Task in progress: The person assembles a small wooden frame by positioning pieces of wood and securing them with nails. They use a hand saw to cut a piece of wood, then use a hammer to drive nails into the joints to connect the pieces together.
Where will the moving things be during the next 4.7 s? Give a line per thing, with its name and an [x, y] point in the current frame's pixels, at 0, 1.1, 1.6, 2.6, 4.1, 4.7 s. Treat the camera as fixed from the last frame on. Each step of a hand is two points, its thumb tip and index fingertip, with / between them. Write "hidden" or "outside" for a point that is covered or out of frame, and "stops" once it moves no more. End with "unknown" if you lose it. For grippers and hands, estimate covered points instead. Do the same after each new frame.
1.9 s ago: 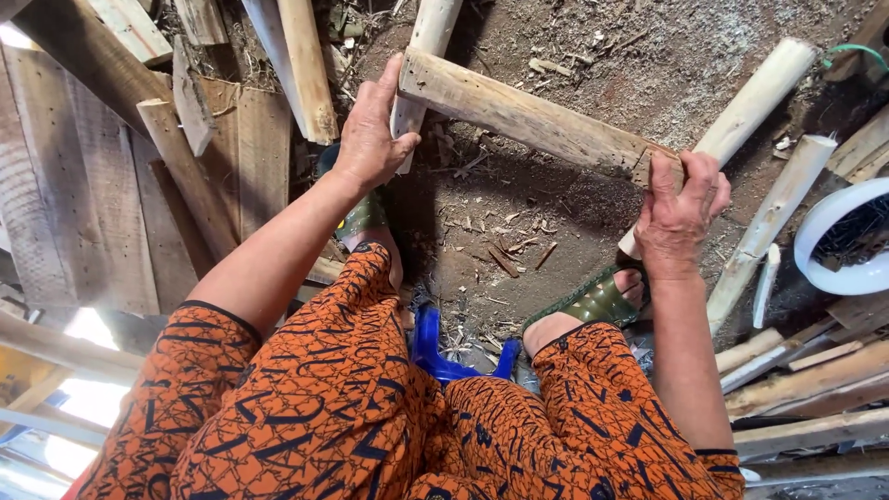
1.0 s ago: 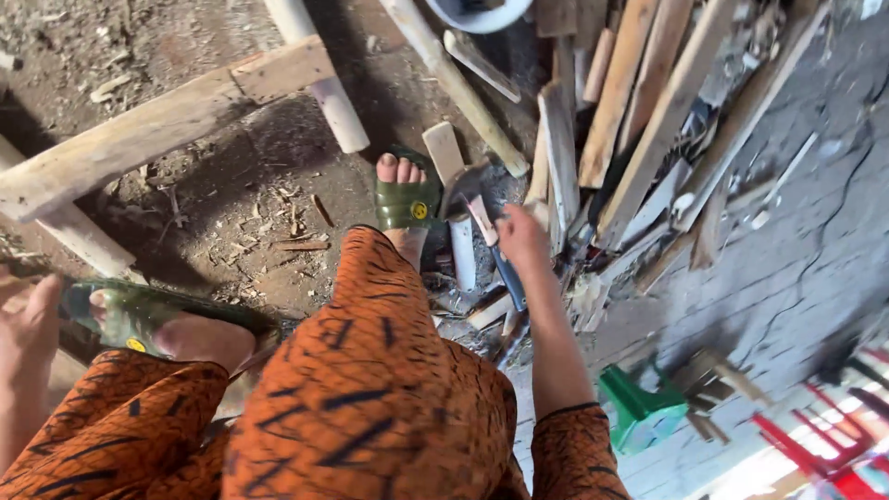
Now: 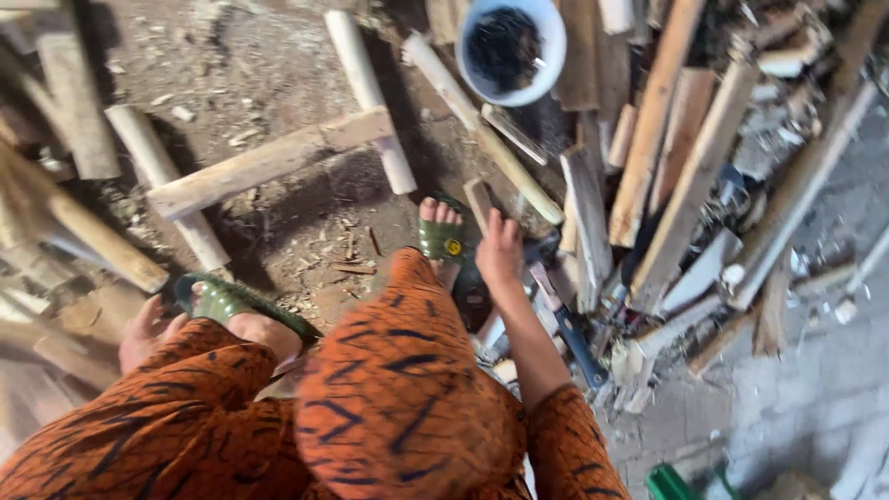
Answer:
short wooden block: [481, 206] [399, 173] [403, 175] [222, 261] [217, 252] [209, 249]
left hand: [181, 320]/[159, 294] [401, 197]/[405, 199] [406, 195]/[409, 196] [231, 281]/[231, 280] [223, 269]/[226, 274] [217, 266]/[218, 273]
right hand: [485, 238]/[496, 210] [407, 187]/[411, 190] [425, 182]/[424, 173] [436, 195]/[428, 186] [345, 165]/[319, 146] [311, 155]/[243, 147]

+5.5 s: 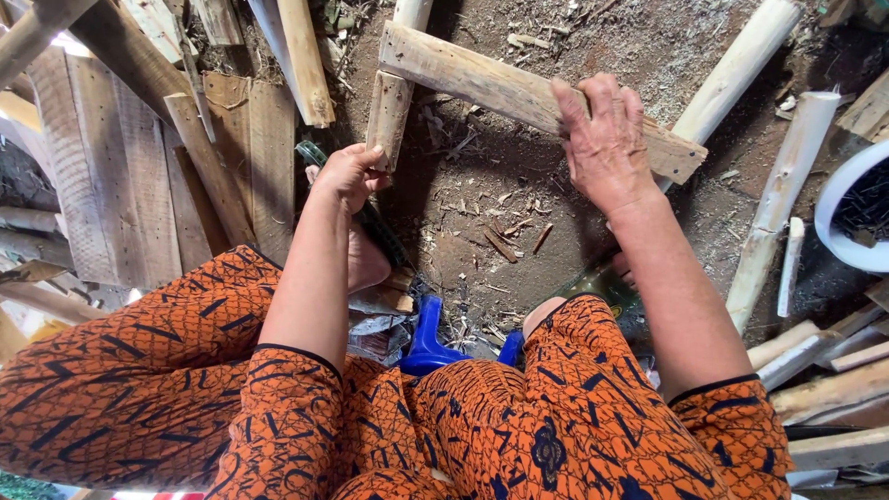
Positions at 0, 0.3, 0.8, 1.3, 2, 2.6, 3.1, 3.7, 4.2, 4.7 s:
short wooden block: [388, 121] [386, 122] [386, 123] [380, 119] [547, 229] [629, 218] [630, 209] [534, 247] [499, 264] [499, 264]
left hand: [384, 149]/[379, 153] [383, 150]/[378, 152] [382, 151]/[378, 151] [384, 150]/[375, 147] [534, 255]/[532, 249] [624, 250]/[621, 244] [629, 236]/[624, 230] [537, 273]/[529, 263] [500, 272]/[491, 240] [733, 309]/[744, 287]
right hand: [588, 138]/[548, 82] [574, 107]/[565, 90] [591, 140]/[605, 62] [633, 258]/[646, 236] [646, 260]/[661, 239] [717, 212]/[725, 185] [717, 202]/[727, 174] outside outside [787, 316]/[781, 312]

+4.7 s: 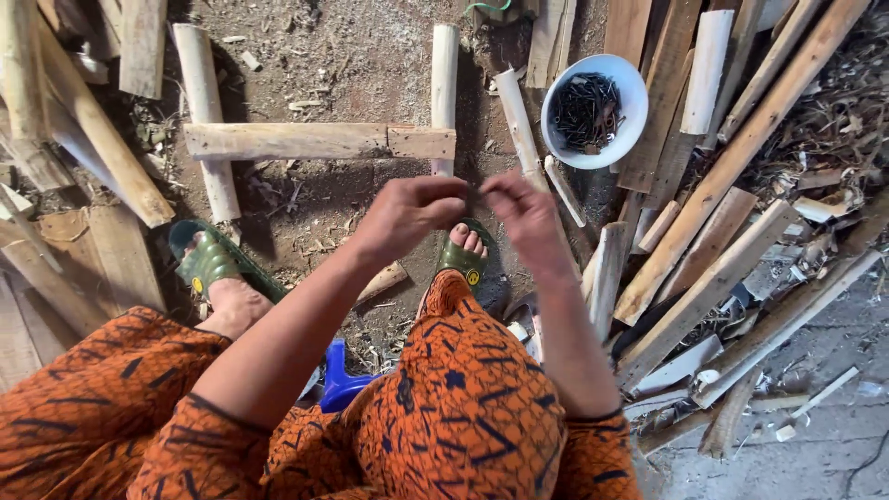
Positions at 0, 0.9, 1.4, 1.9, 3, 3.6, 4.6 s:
long flat wooden plank: [320, 142] [320, 142] [320, 142] [320, 142] [320, 142] [305, 138] [289, 134]
claw hammer: [535, 331] [563, 342] [587, 352] [509, 314] [203, 214] stops
small metal nail: [472, 190] outside hidden hidden [166, 148] stops
left hand: [452, 204]/[462, 191] outside unknown
right hand: [488, 196]/[481, 193] [515, 263]/[522, 242] [576, 349]/[587, 330] [508, 309]/[516, 308] [316, 235]/[302, 212] [240, 168]/[228, 123] [208, 146]/[223, 140]

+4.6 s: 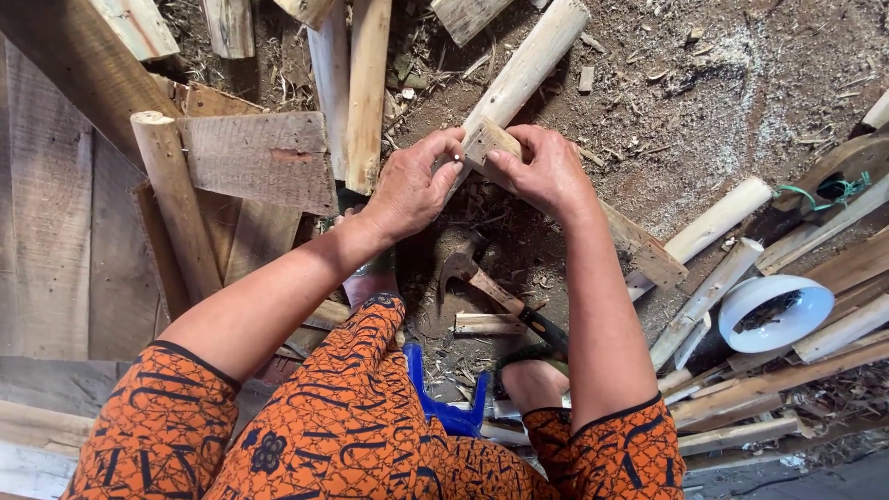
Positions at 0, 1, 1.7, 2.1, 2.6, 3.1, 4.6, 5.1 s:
claw hammer: [497, 294] [497, 294] [586, 310] [562, 247] [534, 240] [531, 228] [553, 265] [522, 213]
small metal nail: [457, 157] [489, 146] [483, 144] hidden hidden hidden hidden hidden
left hand: [457, 160]/[460, 158] [499, 143]/[493, 140] [492, 139]/[492, 131] [504, 141]/[494, 131] [509, 145]/[488, 137] [503, 138]/[485, 141] [486, 167]/[492, 109] [487, 170]/[492, 111]
right hand: [490, 160]/[496, 148] [510, 302]/[515, 282] [561, 360]/[552, 350] [540, 268]/[539, 264] [525, 260]/[533, 230] [518, 252]/[536, 216] [514, 282]/[504, 299] [504, 239]/[528, 211]

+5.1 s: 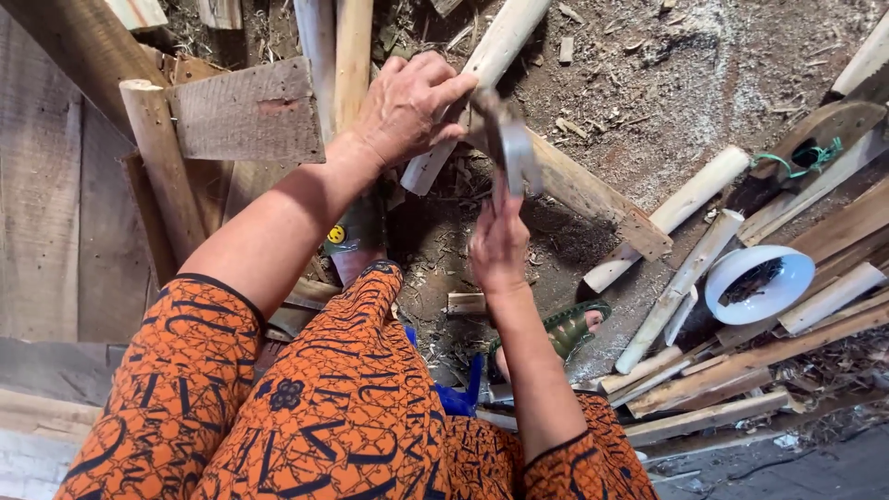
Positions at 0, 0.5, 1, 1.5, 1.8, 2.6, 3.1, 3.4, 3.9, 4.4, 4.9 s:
claw hammer: [506, 181] [505, 179] [499, 174] [513, 186] [498, 183] [510, 188] [677, 340] [612, 345] [601, 353] stops
left hand: [470, 139]/[473, 80] [473, 132]/[474, 78] [464, 119]/[472, 83] [469, 142]/[470, 83] [464, 140]/[469, 82] [447, 144]/[452, 83] [449, 163]/[447, 98] [444, 170]/[441, 140] [354, 229]/[350, 196] stops
right hand: [489, 208]/[511, 177] [492, 200]/[514, 169] [487, 206]/[494, 165] [520, 206]/[486, 228] [488, 214]/[504, 176] [505, 225]/[503, 166] [674, 376]/[688, 337] [602, 359]/[623, 348] [750, 310]/[752, 299] [731, 288]/[725, 280] [779, 319]/[782, 320]

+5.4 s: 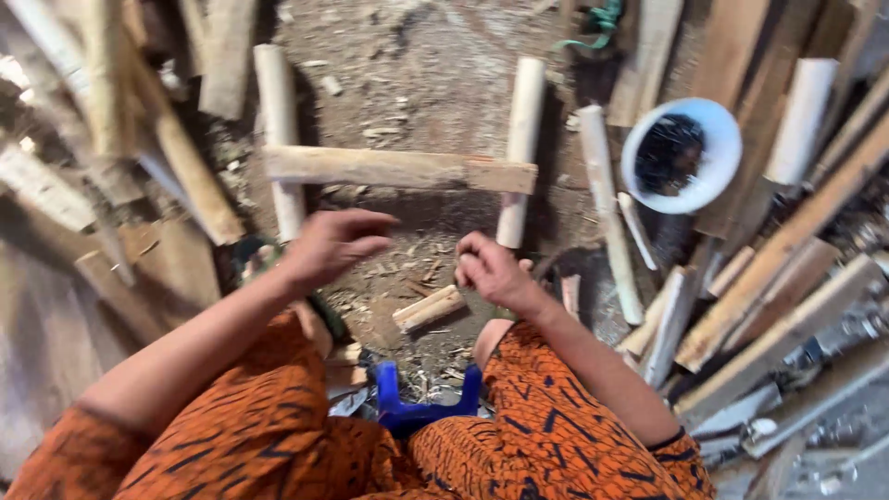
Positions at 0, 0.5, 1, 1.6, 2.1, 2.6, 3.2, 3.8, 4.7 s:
claw hammer: [569, 293] [569, 293] [571, 294] [573, 294] [585, 294] [641, 265] [307, 201] [286, 196] [291, 202]
small metal nail: [542, 228] [385, 263] [285, 191] [263, 171] [264, 166] [274, 173] hidden hidden hidden
left hand: [390, 244]/[396, 221] [382, 272]/[386, 253] [280, 186]/[280, 178] [262, 174]/[256, 158] [261, 164]/[267, 167] [277, 172]/[275, 169] [267, 166]/[269, 172] [272, 167]/[261, 154] [276, 171]/[258, 145]
right hand: [461, 259]/[455, 258] [395, 269]/[392, 277] [513, 239]/[510, 231] [555, 308]/[566, 293] [572, 318]/[599, 300] [607, 304]/[600, 313] [322, 229]/[314, 201] [306, 220]/[280, 185] [306, 219]/[284, 190]

